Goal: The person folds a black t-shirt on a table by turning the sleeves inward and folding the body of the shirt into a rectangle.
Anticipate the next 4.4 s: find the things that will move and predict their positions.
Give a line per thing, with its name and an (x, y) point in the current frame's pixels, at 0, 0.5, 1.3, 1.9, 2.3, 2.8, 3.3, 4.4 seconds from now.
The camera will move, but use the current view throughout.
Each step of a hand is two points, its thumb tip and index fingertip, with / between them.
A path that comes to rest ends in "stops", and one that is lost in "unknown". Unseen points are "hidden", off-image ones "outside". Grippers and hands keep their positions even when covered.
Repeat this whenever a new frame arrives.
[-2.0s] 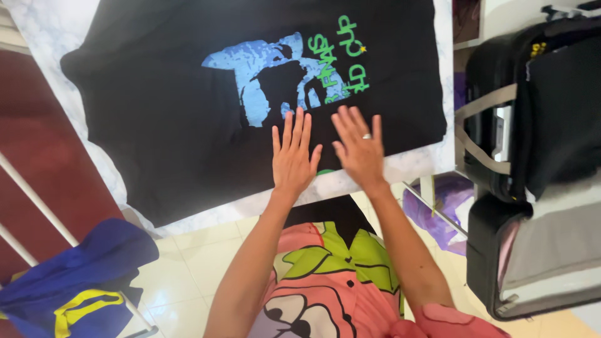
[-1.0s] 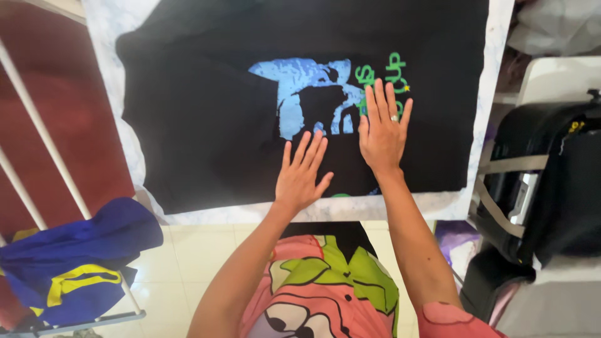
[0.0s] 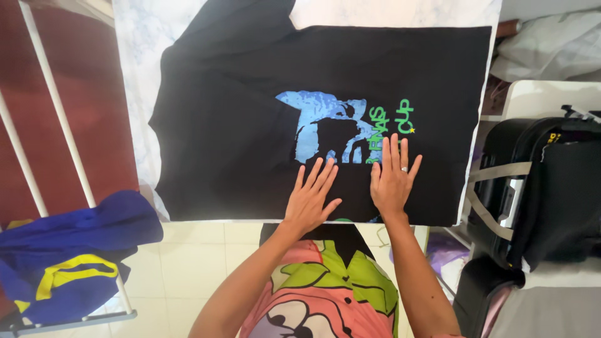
black t-shirt with blue and green print: (317, 115) (317, 115) (317, 115) (308, 114) (303, 114) stops
left hand: (341, 200)/(335, 164) (250, 129)/(226, 101) (219, 116)/(193, 90) (215, 116)/(189, 90) stops
right hand: (375, 163)/(387, 138) (317, 136)/(319, 110) (248, 26)/(233, 2) outside (180, 40)/(152, 8) (203, 7)/outside (240, 32)/outside outside

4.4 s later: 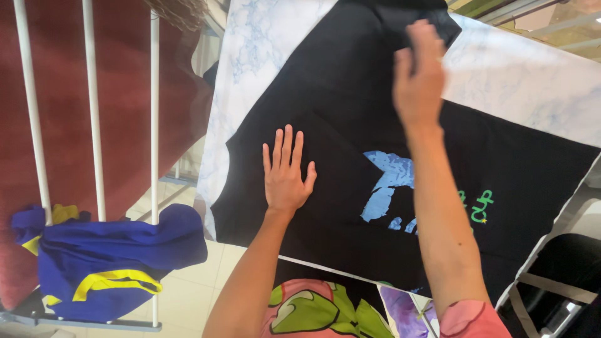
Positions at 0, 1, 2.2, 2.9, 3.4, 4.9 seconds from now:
left hand: (311, 163)/(299, 132) (311, 160)/(300, 128) (314, 164)/(302, 131) (319, 144)/(304, 115) (311, 136)/(311, 122) (287, 163)/(286, 150)
right hand: (401, 56)/(413, 30) (375, 65)/(387, 28) (366, 131)/(380, 96) (364, 185)/(383, 167) (367, 180)/(371, 179) (343, 205)/(358, 195)

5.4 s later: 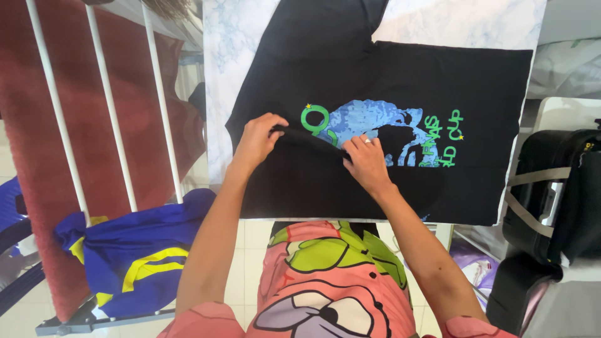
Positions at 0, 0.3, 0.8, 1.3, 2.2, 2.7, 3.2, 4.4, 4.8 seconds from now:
left hand: (281, 133)/(285, 123) (272, 154)/(279, 146) (269, 168)/(276, 156) (307, 173)/(304, 146) (274, 163)/(274, 146) (265, 196)/(273, 184) (263, 206)/(272, 196) (266, 183)/(252, 174) (279, 186)/(263, 174)
right hand: (344, 160)/(346, 150) (349, 170)/(347, 156) (352, 171)/(347, 163) (312, 191)/(310, 163) (333, 175)/(339, 158) (342, 195)/(340, 184) (349, 197)/(349, 181) (344, 180)/(357, 176) (313, 207)/(313, 184)

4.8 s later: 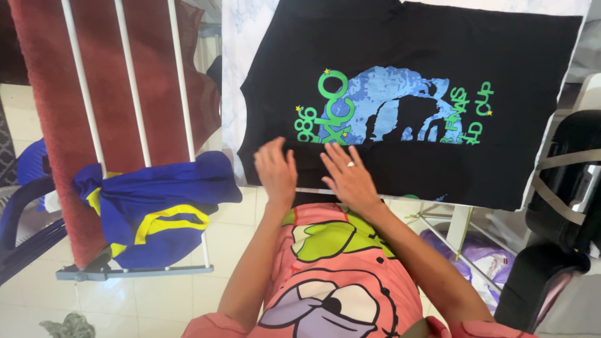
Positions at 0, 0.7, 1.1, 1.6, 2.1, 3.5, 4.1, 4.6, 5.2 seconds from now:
left hand: (293, 154)/(278, 139) (325, 166)/(313, 137) (292, 168)/(288, 142) (289, 107)/(282, 105) (303, 138)/(289, 121) (321, 149)/(305, 120) (313, 152)/(298, 124) (312, 151)/(294, 124) (310, 150)/(292, 124)
right hand: (327, 176)/(328, 153) (330, 184)/(329, 155) (363, 163)/(355, 146) (363, 124)/(369, 118) (364, 140)/(357, 126) (362, 108)/(360, 99) (331, 78)/(340, 53) (334, 85)/(333, 70) (379, 70)/(370, 66)

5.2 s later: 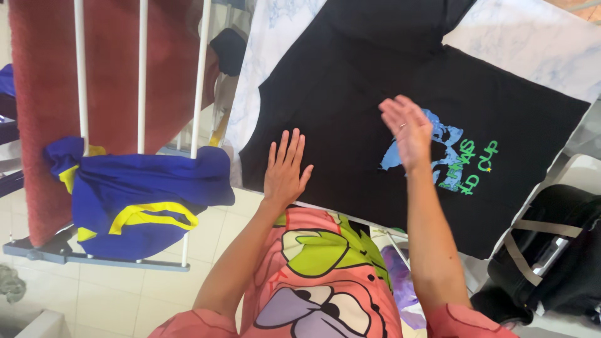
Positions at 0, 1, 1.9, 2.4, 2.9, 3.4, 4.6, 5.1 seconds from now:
left hand: (311, 166)/(301, 135) (311, 165)/(299, 134) (297, 175)/(278, 147) (262, 187)/(255, 180) (256, 183)/(251, 181) (261, 179)/(257, 174) (317, 155)/(315, 127) (316, 156)/(316, 128)
right hand: (402, 108)/(393, 98) (341, 128)/(326, 120) (380, 87)/(367, 77) (296, 136)/(282, 136) (328, 108)/(313, 103) (395, 69)/(381, 57) (391, 79)/(377, 71) (372, 56)/(360, 48)

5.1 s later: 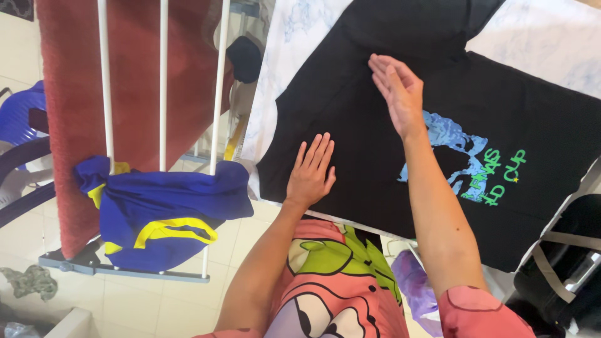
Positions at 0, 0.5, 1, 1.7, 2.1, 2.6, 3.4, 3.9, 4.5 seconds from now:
black t-shirt with blue and green print: (430, 133) (430, 133) (430, 133) (430, 133) (430, 133) (430, 133) (433, 144) (436, 146) (429, 145)
left hand: (332, 169)/(331, 141) (331, 169)/(330, 141) (333, 170)/(328, 148) (331, 154)/(318, 125) (331, 118)/(311, 83) (374, 148)/(372, 111) (370, 95)/(377, 73) (340, 124)/(346, 118) (306, 183)/(310, 178)
right hand: (388, 69)/(376, 61) (369, 74)/(364, 62) (314, 134)/(304, 119) (387, 119)/(392, 91) (412, 123)/(430, 99) (420, 144)/(449, 122) (413, 149)/(435, 129) (406, 173)/(403, 164) (393, 196)/(386, 190)

